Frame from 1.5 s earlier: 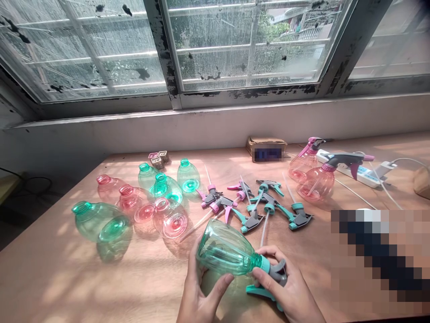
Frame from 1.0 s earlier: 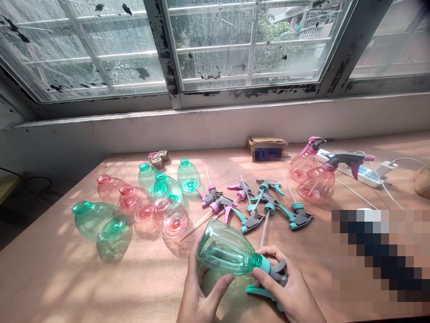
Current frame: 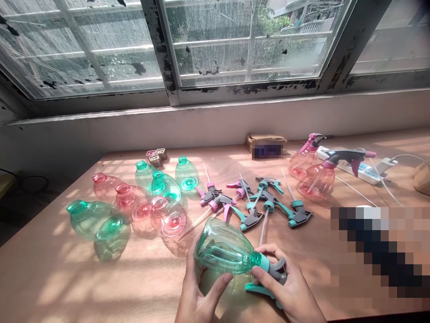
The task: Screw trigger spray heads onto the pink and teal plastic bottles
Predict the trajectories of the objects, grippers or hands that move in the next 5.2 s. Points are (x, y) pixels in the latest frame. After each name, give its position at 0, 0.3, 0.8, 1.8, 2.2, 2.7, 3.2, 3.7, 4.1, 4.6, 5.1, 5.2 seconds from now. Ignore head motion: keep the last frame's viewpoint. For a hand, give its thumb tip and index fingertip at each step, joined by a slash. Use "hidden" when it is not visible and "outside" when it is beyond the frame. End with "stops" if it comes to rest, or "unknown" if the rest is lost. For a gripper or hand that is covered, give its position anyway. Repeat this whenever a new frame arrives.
left hand: (226, 265)/(200, 232) (226, 265)/(200, 232) (225, 266)/(198, 233) (226, 268)/(202, 235) (224, 268)/(202, 236) (226, 267)/(205, 235) (225, 267)/(204, 239) (225, 267)/(207, 237) stops

